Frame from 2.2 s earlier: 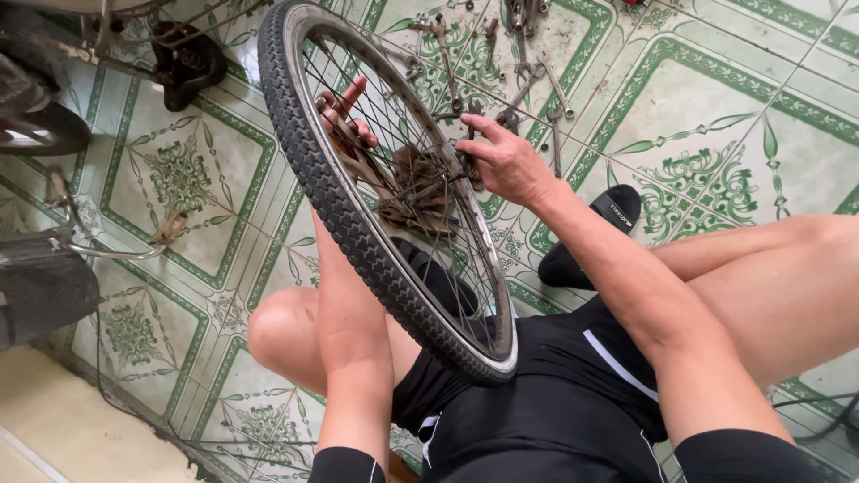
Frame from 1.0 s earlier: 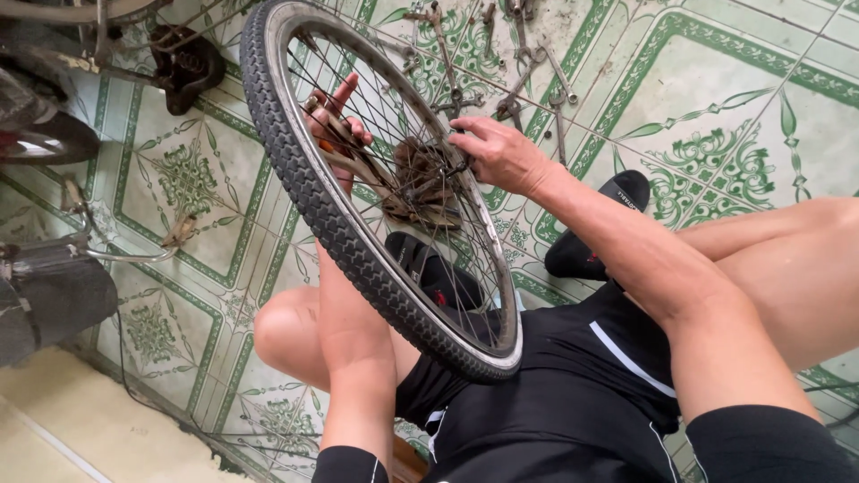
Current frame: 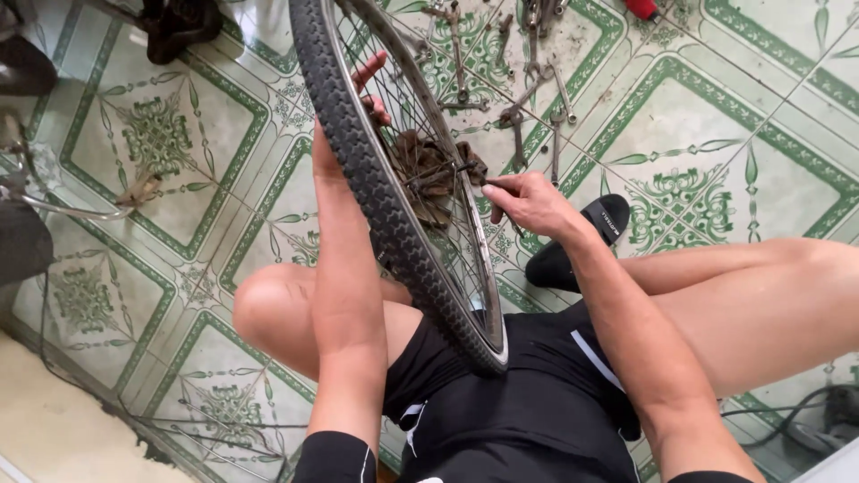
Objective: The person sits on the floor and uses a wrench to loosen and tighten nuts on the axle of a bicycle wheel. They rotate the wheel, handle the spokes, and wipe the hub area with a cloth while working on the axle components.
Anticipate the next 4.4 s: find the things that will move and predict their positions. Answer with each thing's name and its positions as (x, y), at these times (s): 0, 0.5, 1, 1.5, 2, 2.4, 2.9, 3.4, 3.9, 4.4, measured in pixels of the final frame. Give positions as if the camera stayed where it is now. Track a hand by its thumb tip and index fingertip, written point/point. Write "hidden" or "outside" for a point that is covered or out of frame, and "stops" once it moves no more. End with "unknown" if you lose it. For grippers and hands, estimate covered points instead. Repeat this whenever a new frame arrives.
bicycle wheel with black tire: (400, 168) (402, 171) (407, 169) (402, 176) (401, 171) (403, 172) (415, 201) (430, 194) (414, 182) (415, 182)
dark L-shaped socket wrench: (494, 188) (502, 200) (497, 201) (489, 209) (483, 183) (489, 206) (478, 183) (493, 192) (491, 207) (487, 207)
rusty locking pliers: (376, 123) hidden hidden hidden hidden hidden hidden (371, 150) hidden hidden
left hand: (343, 84)/(362, 66) (327, 83)/(363, 65) (346, 76)/(367, 55) (338, 87)/(360, 67) (346, 89)/(365, 78) (341, 91)/(361, 74) (318, 107)/(349, 75) (351, 91)/(364, 61) (346, 86)/(368, 66) (333, 88)/(368, 73)
right hand: (487, 189)/(482, 188) (491, 180)/(483, 178) (485, 178)/(480, 177) (477, 181)/(469, 193) (479, 181)/(467, 162) (471, 205)/(473, 171) (480, 199)/(471, 168) (486, 187)/(483, 200) (481, 196)/(477, 209) (480, 193)/(473, 194)

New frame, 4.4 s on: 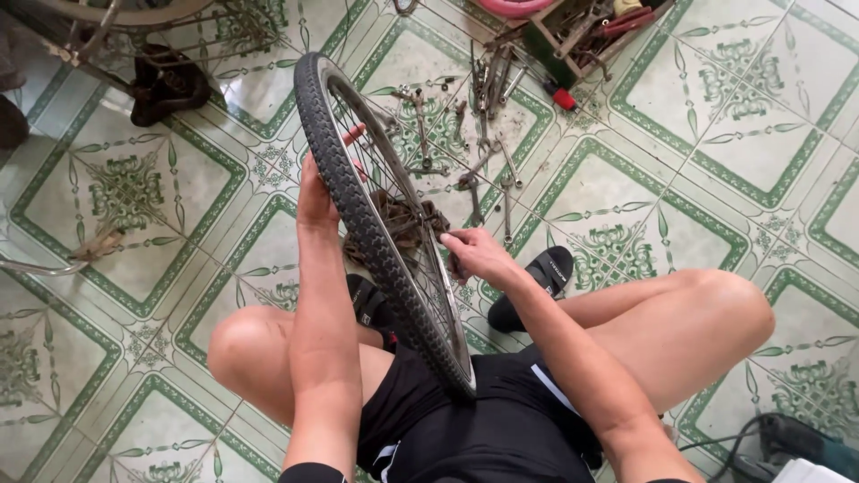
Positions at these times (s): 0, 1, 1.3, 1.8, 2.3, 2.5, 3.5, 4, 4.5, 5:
bicycle wheel with black tire: (385, 225) (379, 228) (400, 242) (412, 244) (384, 230) (383, 228) (377, 231) (378, 231) (375, 227) (380, 225)
left hand: (315, 143)/(345, 132) (321, 148)/(335, 137) (336, 153)/(368, 135) (354, 154)/(368, 131) (329, 151)/(351, 141) (332, 152)/(345, 138) (325, 158)/(333, 138) (317, 172)/(329, 140) (322, 159)/(329, 137) (321, 149)/(341, 133)
right hand: (443, 236)/(437, 239) (433, 238)/(435, 245) (451, 248)/(451, 256) (458, 233)/(454, 247) (443, 236)/(444, 251) (443, 234)/(443, 249) (440, 241)/(437, 241) (446, 250)/(444, 246) (444, 247)/(457, 217) (451, 247)/(447, 225)

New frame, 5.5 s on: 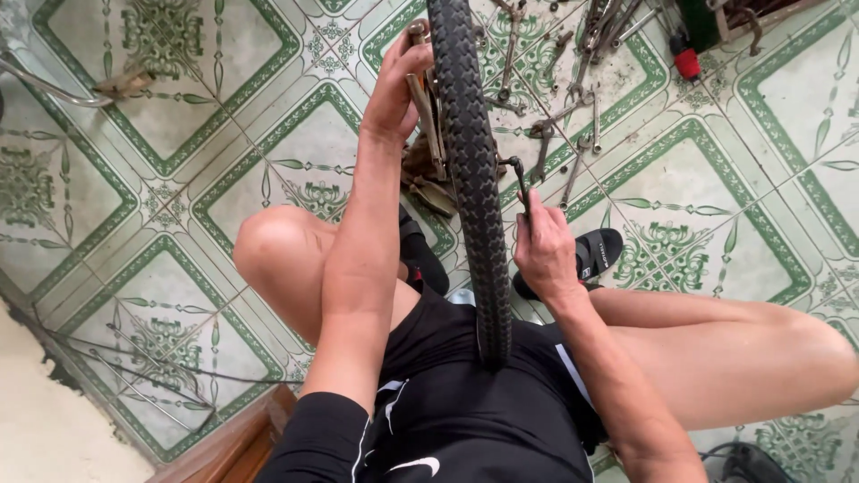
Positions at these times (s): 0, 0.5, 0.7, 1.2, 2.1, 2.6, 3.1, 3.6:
bicycle wheel with black tire: (470, 161) (470, 160) (466, 158) (461, 152) (443, 149) (438, 158) stops
dark L-shaped socket wrench: (523, 193) (520, 191) (518, 189) (534, 126) (525, 196) (536, 189) (521, 202) (513, 197)
left hand: (428, 48)/(437, 28) (424, 50)/(431, 26) (422, 50)/(431, 19) (434, 46)/(454, 19) (415, 52)/(431, 30) (407, 51)/(418, 21) (413, 65)/(430, 28) (417, 67)/(428, 38)
right hand: (520, 217)/(530, 184) (515, 212)/(522, 183) (513, 209)/(521, 180) (533, 104)/(536, 127) (516, 194)/(521, 175) (533, 203)/(540, 182) (518, 215)/(525, 190) (507, 201)/(508, 178)

